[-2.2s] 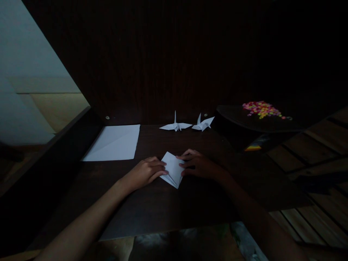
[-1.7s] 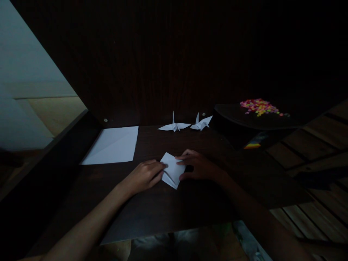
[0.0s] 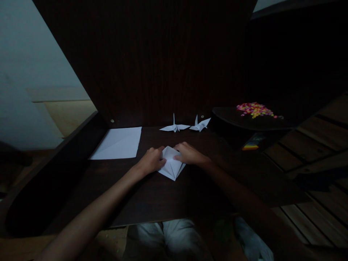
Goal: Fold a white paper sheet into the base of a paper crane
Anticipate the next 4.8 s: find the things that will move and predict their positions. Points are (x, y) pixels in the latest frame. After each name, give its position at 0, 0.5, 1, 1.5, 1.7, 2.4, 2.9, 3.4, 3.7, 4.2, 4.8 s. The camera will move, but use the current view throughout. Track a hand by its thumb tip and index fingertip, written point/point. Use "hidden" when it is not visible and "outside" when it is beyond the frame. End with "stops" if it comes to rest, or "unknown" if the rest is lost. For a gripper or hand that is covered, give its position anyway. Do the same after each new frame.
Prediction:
partly folded white origami paper: (172, 162) (169, 162) (169, 162) (169, 157) (169, 157) (170, 163) (166, 160) (164, 164) (164, 159) stops
left hand: (164, 160)/(165, 152) (160, 159)/(163, 148) (160, 158)/(161, 148) (163, 159)/(160, 148) (163, 160)/(162, 147) (165, 163)/(166, 158) (170, 176)/(170, 177) (161, 174)/(170, 170) (157, 167)/(166, 167) (165, 174)/(169, 162) (166, 171)/(168, 169)
right hand: (175, 158)/(172, 156) (174, 158)/(173, 157) (174, 158)/(173, 157) (174, 158)/(173, 155) (173, 159)/(173, 153) (171, 162)/(172, 154) (170, 160)/(173, 158) (172, 141)/(172, 147) (174, 158)/(172, 156) (172, 160)/(167, 157) (172, 166)/(167, 157)

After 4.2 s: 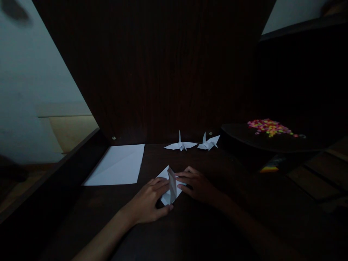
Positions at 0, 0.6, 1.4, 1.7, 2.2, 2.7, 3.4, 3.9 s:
partly folded white origami paper: (170, 185) (168, 184) (169, 180) (167, 181) (169, 180) (170, 182) (168, 183) (168, 178)
left hand: (172, 208)/(176, 190) (173, 202)/(174, 199) (172, 199)/(179, 197) (173, 200)/(177, 200) (173, 199)/(179, 193) (173, 194)/(178, 184) (171, 192)/(172, 184) (172, 200)/(178, 183)
right hand: (179, 186)/(173, 182) (180, 194)/(173, 182) (179, 194)/(177, 190) (178, 194)/(177, 191) (180, 194)/(178, 192) (184, 192)/(181, 167) (182, 192)/(175, 175) (182, 191)/(177, 178)

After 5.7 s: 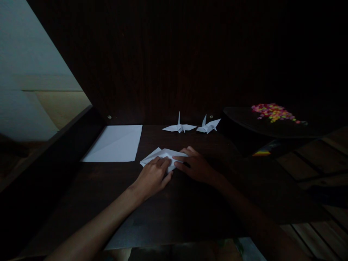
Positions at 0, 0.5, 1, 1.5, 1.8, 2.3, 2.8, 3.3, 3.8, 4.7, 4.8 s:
left hand: (171, 172)/(172, 163) (170, 173)/(170, 163) (170, 178)/(169, 159) (167, 177)/(168, 157) (168, 180)/(169, 158) (174, 179)/(171, 162) (177, 181)/(174, 170) (177, 180)/(176, 166) (176, 177)/(176, 165) (174, 176)/(172, 162) (173, 176)/(173, 162)
right hand: (175, 165)/(172, 159) (177, 161)/(173, 152) (182, 163)/(178, 151) (184, 161)/(176, 158) (179, 166)/(173, 165) (182, 155)/(179, 154) (181, 160)/(179, 160) (180, 159)/(177, 162) (181, 159)/(176, 157) stops

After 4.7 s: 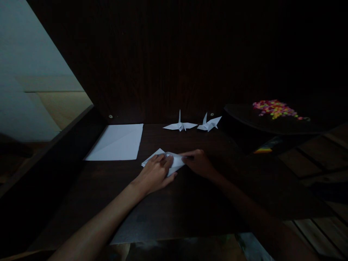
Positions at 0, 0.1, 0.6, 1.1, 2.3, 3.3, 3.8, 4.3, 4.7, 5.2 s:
left hand: (175, 174)/(173, 160) (175, 174)/(174, 160) (175, 174)/(175, 160) (177, 175)/(178, 159) (173, 164)/(171, 150) (172, 166)/(174, 155) stops
right hand: (184, 159)/(176, 156) (184, 159)/(175, 156) (185, 159)/(175, 156) (184, 158)/(176, 156) (183, 159)/(181, 160) (181, 163)/(177, 159) (183, 164)/(179, 161) (180, 162)/(179, 162) (183, 163)/(179, 162) (186, 160)/(186, 161)

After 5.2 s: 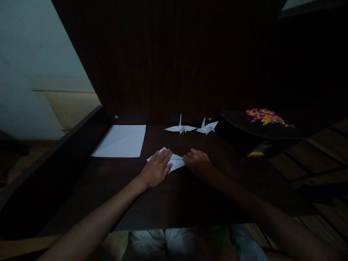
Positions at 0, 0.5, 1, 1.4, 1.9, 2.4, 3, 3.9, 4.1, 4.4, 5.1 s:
partly folded white origami paper: (170, 161) (171, 161) (171, 160) (172, 161) (170, 161) (170, 161) (173, 167) (176, 168) stops
left hand: (172, 165)/(173, 154) (172, 164)/(172, 152) (172, 165)/(173, 152) (172, 165)/(174, 153) (171, 165)/(175, 155) (171, 166)/(174, 155) (171, 170)/(172, 161) (176, 178)/(180, 159) (177, 179)/(180, 158) (179, 179)/(176, 154) (180, 180)/(176, 154)
right hand: (186, 159)/(186, 161) (187, 158)/(186, 159) (189, 157)/(185, 156) (193, 159)/(187, 158) (191, 163)/(186, 161) (189, 166)/(184, 160) (178, 161)/(179, 150) (177, 149)/(176, 140) (176, 147)/(176, 141) (176, 144)/(176, 144) (178, 141)/(176, 141)

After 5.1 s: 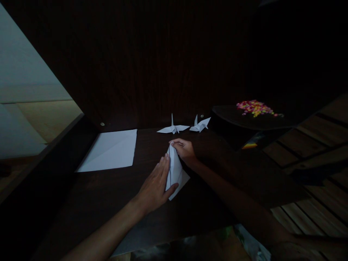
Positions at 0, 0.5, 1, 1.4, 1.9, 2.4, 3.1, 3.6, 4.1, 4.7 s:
partly folded white origami paper: (175, 173) (173, 176) (169, 188) (169, 190) (167, 194) (168, 195) (169, 197) (164, 196) (163, 190) (164, 188)
left hand: (177, 185)/(171, 158) (168, 168)/(161, 151) (162, 161)/(163, 162) (160, 160)/(161, 161) (160, 160)/(161, 162) (161, 161)/(163, 163) (162, 161)/(164, 162) (159, 157)/(161, 161) (161, 158)/(160, 161) (156, 157)/(158, 159)
right hand: (172, 143)/(169, 144) (173, 146)/(169, 143) (163, 156)/(159, 151) (163, 158)/(162, 158) (163, 161)/(164, 164) (163, 161)/(166, 165) (162, 164)/(164, 167) (162, 165)/(163, 170) (162, 163)/(165, 168) (164, 161)/(168, 166)

